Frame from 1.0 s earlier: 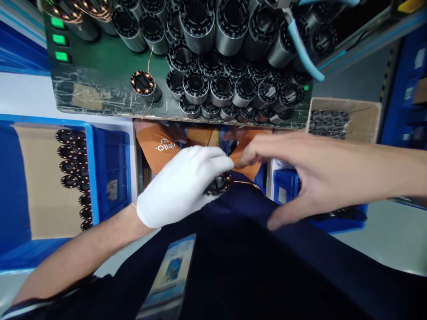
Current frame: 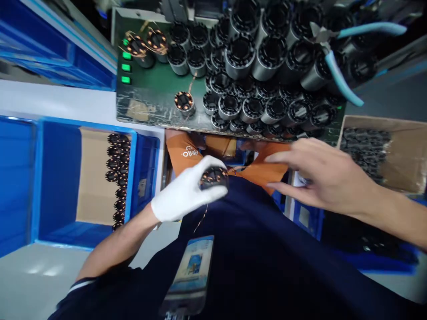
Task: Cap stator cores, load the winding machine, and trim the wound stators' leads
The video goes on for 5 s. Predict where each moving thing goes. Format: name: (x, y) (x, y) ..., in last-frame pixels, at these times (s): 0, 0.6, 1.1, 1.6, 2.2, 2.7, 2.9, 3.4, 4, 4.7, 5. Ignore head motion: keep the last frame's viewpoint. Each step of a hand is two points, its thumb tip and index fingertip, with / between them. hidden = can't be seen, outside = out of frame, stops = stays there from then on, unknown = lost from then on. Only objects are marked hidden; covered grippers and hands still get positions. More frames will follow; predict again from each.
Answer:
copper-wound stator: (213, 179) (158, 101) stops
copper-wound stator: (138, 49) (138, 49) (107, 54) (185, 171) (218, 166) (202, 156) (223, 167) (219, 156) (218, 177) (222, 208) (211, 189)
left hand: (224, 187)/(222, 172) (151, 89)/(129, 67) (124, 51)/(109, 49) (215, 196)/(212, 148) (255, 189)/(227, 157) (237, 159)/(207, 129) (246, 181)/(230, 145) (231, 156)/(231, 149) (238, 182)/(230, 145) (255, 200)/(237, 184) (237, 196)/(228, 179)
right hand: (270, 186)/(269, 168) (244, 199)/(236, 193) (240, 200)/(231, 194) (225, 171)/(191, 176) (279, 198)/(270, 205) (251, 195)/(248, 191) (245, 183)/(259, 192) (260, 196)/(276, 212) (237, 176)/(236, 165) (240, 175)/(245, 182) (266, 179)/(266, 177)

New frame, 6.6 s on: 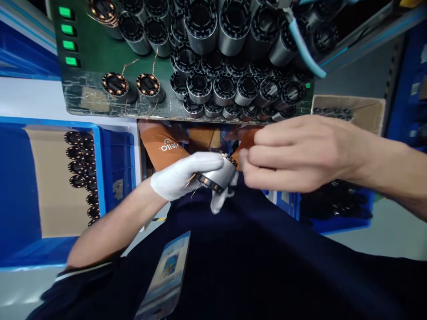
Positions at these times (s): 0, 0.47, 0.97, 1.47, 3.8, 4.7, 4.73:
copper-wound stator: (217, 173) (228, 174) (216, 168) (116, 128) (87, 87) stops
copper-wound stator: (107, 15) (107, 15) (107, 15) (107, 15) (108, 125) (192, 141) (187, 141)
left hand: (236, 171)/(230, 183) (234, 175)/(232, 167) (221, 176)/(228, 164) (138, 134)/(125, 115) (194, 143)/(155, 110) (209, 150)/(213, 138) (208, 149)/(208, 136)
right hand: (237, 167)/(259, 166) (243, 190)/(257, 191) (255, 203)/(251, 179) (243, 166)/(243, 146) (204, 183)/(206, 179) (211, 193)/(232, 205) (208, 195)/(228, 207)

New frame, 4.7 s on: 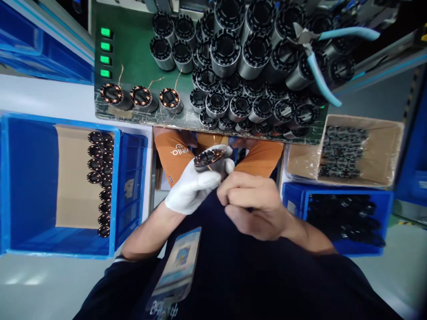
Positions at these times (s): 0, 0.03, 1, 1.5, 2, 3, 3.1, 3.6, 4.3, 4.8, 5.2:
copper-wound stator: (210, 163) (206, 162) (213, 196) (222, 192) (228, 200) (242, 194) (243, 193) (240, 194) (206, 193) (180, 176) (191, 182)
blue-handled wire cutters: (310, 43) (310, 43) (310, 43) (310, 43) (310, 43) (310, 43) (310, 43) (310, 43) (309, 45) outside (238, 194)
left hand: (224, 172)/(226, 155) (224, 171)/(222, 153) (232, 201)/(226, 182) (223, 183)/(225, 175) (242, 212)/(242, 188) (245, 200)/(244, 205) (243, 200)/(245, 196) (240, 195)/(241, 195) (208, 189)/(204, 169) (201, 180)/(191, 161) (215, 182)/(197, 160)
right hand: (222, 211)/(241, 224) (219, 211)/(236, 225) (259, 166)/(265, 165) (249, 180)/(233, 160) (261, 210)/(270, 227) (256, 210)/(266, 211) (249, 210)/(267, 210) (262, 218)/(266, 211) (337, 26)/(317, 38) (405, 75)/(384, 61) (235, 207)/(222, 189)

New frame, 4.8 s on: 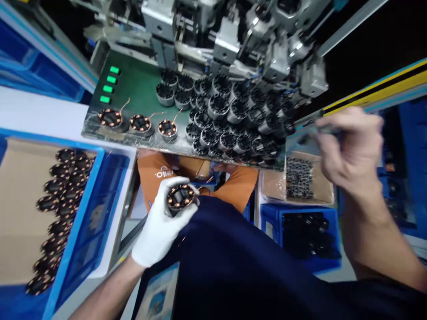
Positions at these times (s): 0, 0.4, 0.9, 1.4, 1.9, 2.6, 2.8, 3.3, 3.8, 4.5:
copper-wound stator: (181, 198) (191, 204) (196, 211) (187, 185) (205, 198) (209, 207) (208, 207) (212, 206) (216, 209) (181, 224)
blue-handled wire cutters: (322, 132) (227, 211) (226, 207) (207, 186) (220, 185) (233, 214) (228, 212) (229, 206) (227, 206) (182, 207)
left hand: (196, 202)/(187, 184) (208, 203)/(197, 183) (216, 214)/(202, 191) (196, 187)/(187, 180) (200, 213)/(196, 188) (225, 221)/(216, 206) (225, 218)/(212, 203) (221, 213)/(214, 204) (222, 214)/(215, 205) (186, 231)/(179, 208)
right hand: (314, 141)/(305, 132) (226, 227)/(215, 210) (223, 224)/(211, 200) (200, 192)/(198, 191) (207, 216)/(206, 192) (240, 216)/(218, 203) (238, 213)/(218, 201) (236, 210)/(219, 196) (233, 208)/(217, 196) (200, 210)/(190, 214)

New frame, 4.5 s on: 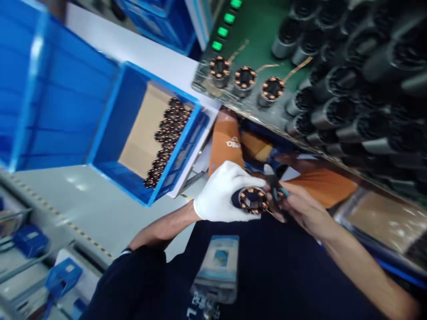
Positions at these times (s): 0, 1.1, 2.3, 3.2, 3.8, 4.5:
copper-wound stator: (220, 69) (220, 69) hidden (292, 202) (294, 203) (297, 206)
blue-handled wire cutters: (276, 188) (280, 179) (319, 209) (336, 203) (327, 231) (328, 218)
left hand: (255, 209)/(256, 184) (211, 87)/(199, 70) unknown
right hand: (284, 198)/(262, 195) (276, 186)/(267, 181) (303, 209)/(300, 178) (289, 221)/(304, 197) (343, 236)/(316, 205) (337, 227)/(314, 193)

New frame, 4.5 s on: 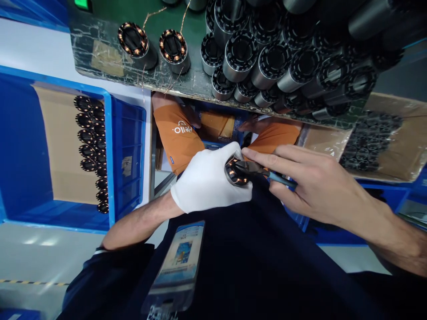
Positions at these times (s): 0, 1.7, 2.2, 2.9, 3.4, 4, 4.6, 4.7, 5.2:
copper-wound stator: (137, 44) (137, 44) (137, 44) (177, 146) (193, 157) (210, 158) (225, 167) (224, 167) (229, 168)
copper-wound stator: (238, 172) (80, 186) hidden hidden hidden hidden hidden hidden hidden
blue-handled wire cutters: (264, 172) (221, 163) (226, 161) (239, 151) (242, 158) (224, 148) (264, 174) (267, 177) (264, 177)
left hand: (243, 180)/(239, 168) (89, 178)/(80, 178) (109, 97)/(52, 61) (221, 147)/(170, 93) (235, 168)/(199, 117) (222, 160)/(219, 144) (245, 191)/(245, 168) (246, 191)/(242, 169) (247, 184)/(234, 165)
right hand: (273, 176)/(246, 152) (215, 174)/(213, 169) (224, 169)/(216, 164) (234, 167)/(215, 128) (236, 168)/(217, 140) (218, 145)/(213, 158) (252, 185)/(238, 158) (271, 182)/(243, 157) (272, 179)/(242, 158)

